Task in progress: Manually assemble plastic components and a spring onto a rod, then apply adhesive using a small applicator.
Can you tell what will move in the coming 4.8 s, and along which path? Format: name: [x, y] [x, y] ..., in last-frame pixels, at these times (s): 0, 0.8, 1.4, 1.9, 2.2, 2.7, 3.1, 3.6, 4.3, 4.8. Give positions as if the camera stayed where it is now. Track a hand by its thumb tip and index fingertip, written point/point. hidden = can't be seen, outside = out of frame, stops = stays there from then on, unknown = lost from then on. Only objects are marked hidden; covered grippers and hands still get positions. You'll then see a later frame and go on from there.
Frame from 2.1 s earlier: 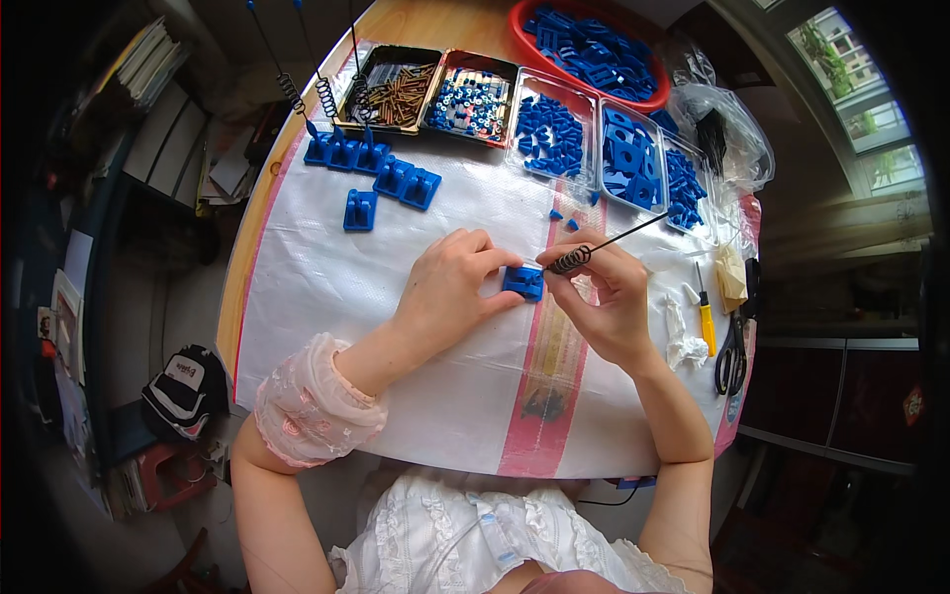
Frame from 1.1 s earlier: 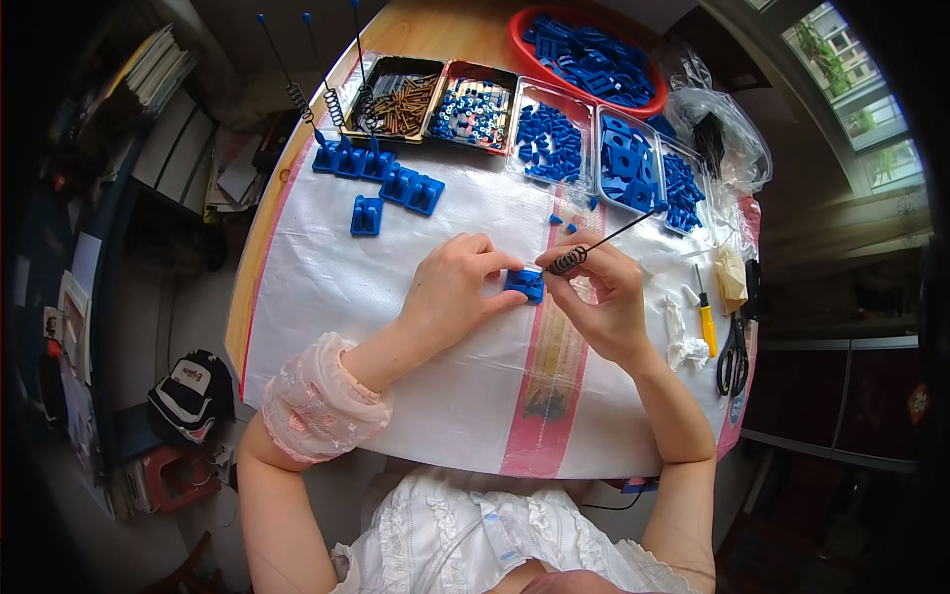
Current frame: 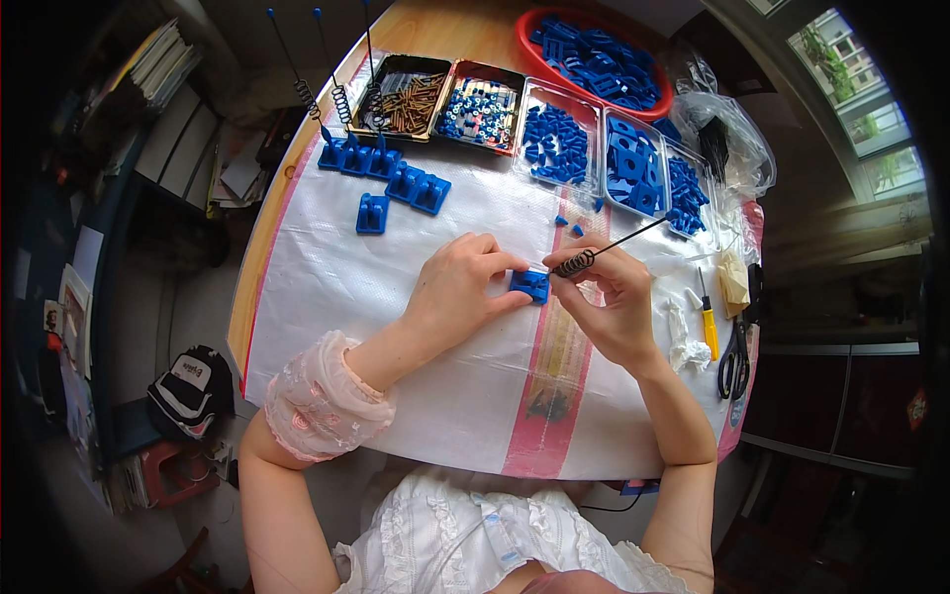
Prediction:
black coiled spring rod with blue tip: [592, 255] [573, 252] [556, 246] [558, 247] stops

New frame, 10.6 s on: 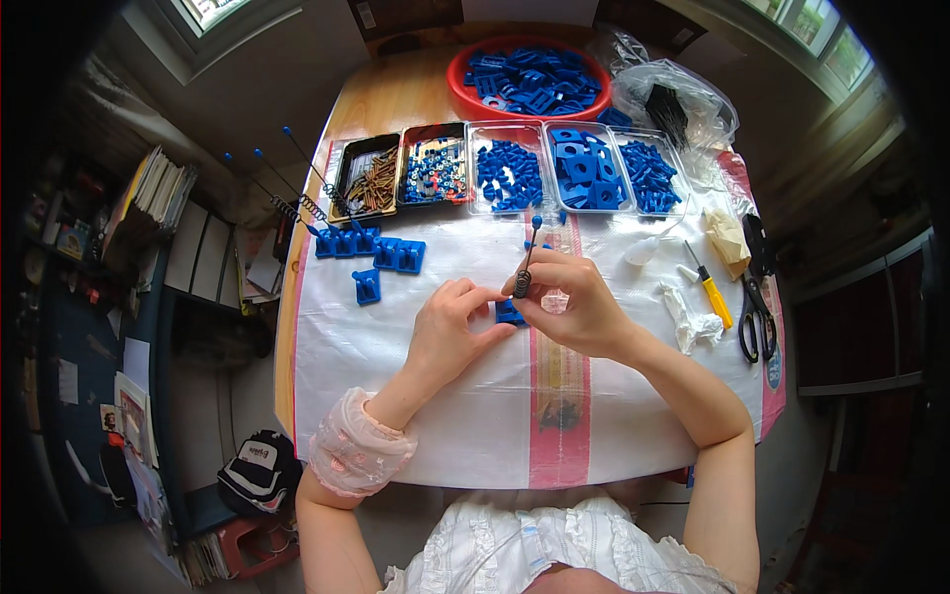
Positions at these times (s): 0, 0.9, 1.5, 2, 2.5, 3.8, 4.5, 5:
black coiled spring rod with blue tip: [525, 272] [525, 272] [525, 272] [519, 267] [508, 263] [530, 257] [529, 255] [524, 253]
left hand: [509, 328]/[497, 301] [509, 328]/[498, 302] [508, 329]/[501, 302] [507, 330]/[499, 300] [500, 288]/[499, 264] [522, 276]/[517, 254] [523, 279]/[535, 286] [517, 273]/[515, 269]
right hand: [523, 300]/[518, 296] [523, 300]/[518, 297] [521, 301]/[519, 297] [518, 299]/[509, 292] [512, 296]/[510, 292] [518, 295]/[511, 282] [568, 273]/[551, 245] [540, 303]/[546, 289]

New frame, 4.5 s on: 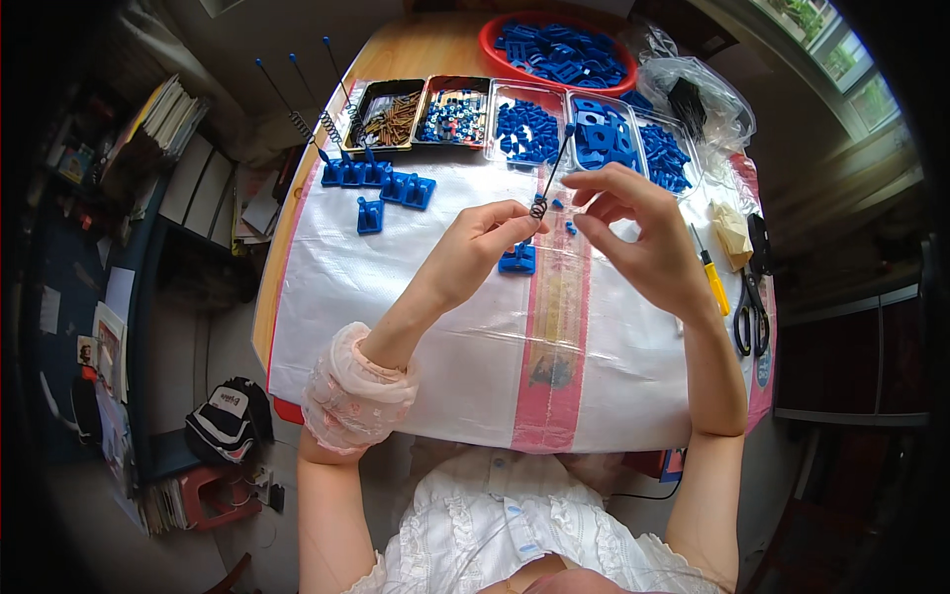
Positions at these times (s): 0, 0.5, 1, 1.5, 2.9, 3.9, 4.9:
small white glue bottle with thin nozzle: [648, 223] [648, 223] [648, 223] [648, 223] [648, 223] [648, 223] [699, 238]
left hand: [534, 220]/[543, 234] [529, 214]/[524, 215] [533, 218]/[532, 225] [534, 228]/[536, 224] [527, 231]/[523, 223] stops
right hand: [581, 218]/[568, 187] [546, 250]/[553, 238] [526, 243]/[531, 236] [527, 244]/[529, 236] [524, 246]/[528, 238] [665, 232]/[680, 208] [708, 241]/[693, 232]

